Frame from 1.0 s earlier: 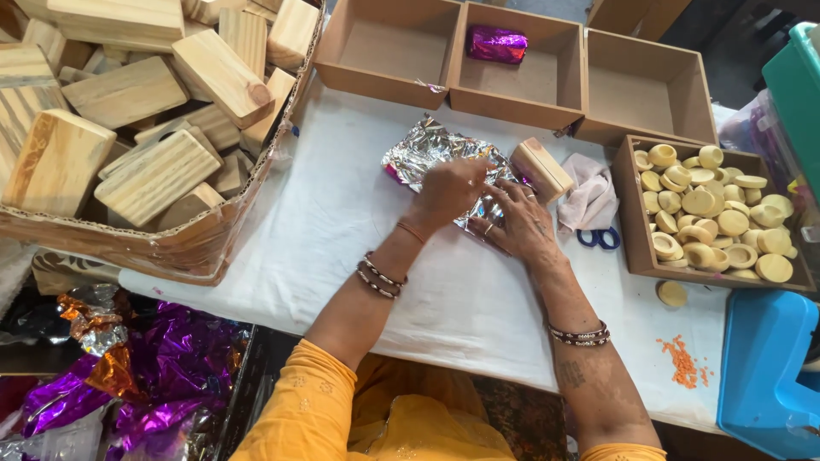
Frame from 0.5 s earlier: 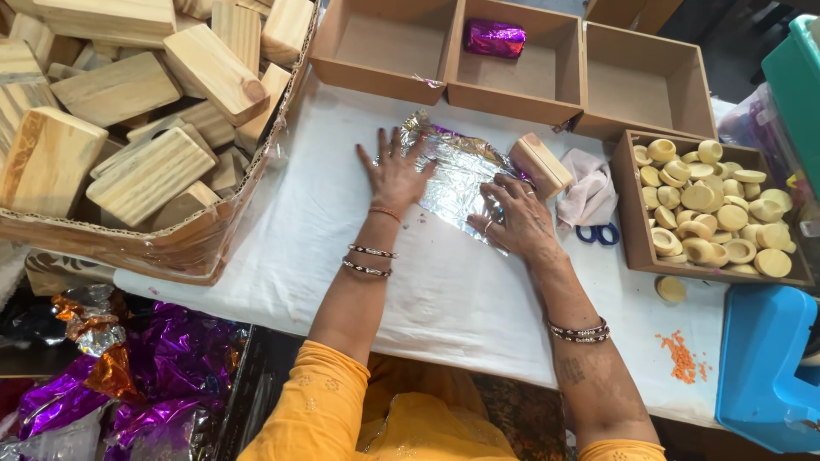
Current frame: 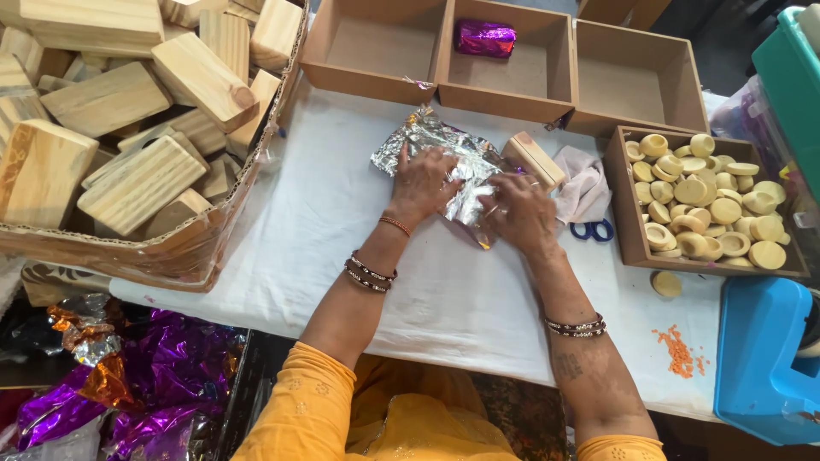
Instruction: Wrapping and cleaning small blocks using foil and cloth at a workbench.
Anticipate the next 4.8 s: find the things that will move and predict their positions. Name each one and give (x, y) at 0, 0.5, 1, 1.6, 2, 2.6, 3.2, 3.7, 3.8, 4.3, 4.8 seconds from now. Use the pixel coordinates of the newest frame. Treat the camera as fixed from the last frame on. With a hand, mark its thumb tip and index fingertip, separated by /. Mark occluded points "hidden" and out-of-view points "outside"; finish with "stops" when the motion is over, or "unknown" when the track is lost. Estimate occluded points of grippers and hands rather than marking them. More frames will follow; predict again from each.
silver and purple foil sheet: (448, 172) (454, 172) (464, 175) (470, 172) (494, 175) (492, 183) stops
rectangular wooden block: (533, 161) (534, 160) (508, 159) (534, 148) (524, 152) (497, 174) stops
left hand: (457, 177)/(452, 152) (458, 188)/(456, 159) (465, 202)/(473, 139) (467, 183)/(461, 180) (479, 218)/(481, 205) (467, 179)/(462, 164) (480, 197)/(484, 171) (472, 191)/(475, 149) (473, 195)/(476, 148) (475, 198)/(486, 151) (487, 243)/(485, 219)
right hand: (480, 204)/(492, 180) (538, 174)/(561, 159) (520, 175)/(539, 152) (536, 168)/(559, 150) (527, 172)/(550, 151) (505, 195)/(515, 171) (503, 190)/(505, 168) (502, 198)/(505, 169) (501, 200)/(504, 169) (507, 198)/(504, 166) (523, 173)/(517, 166)

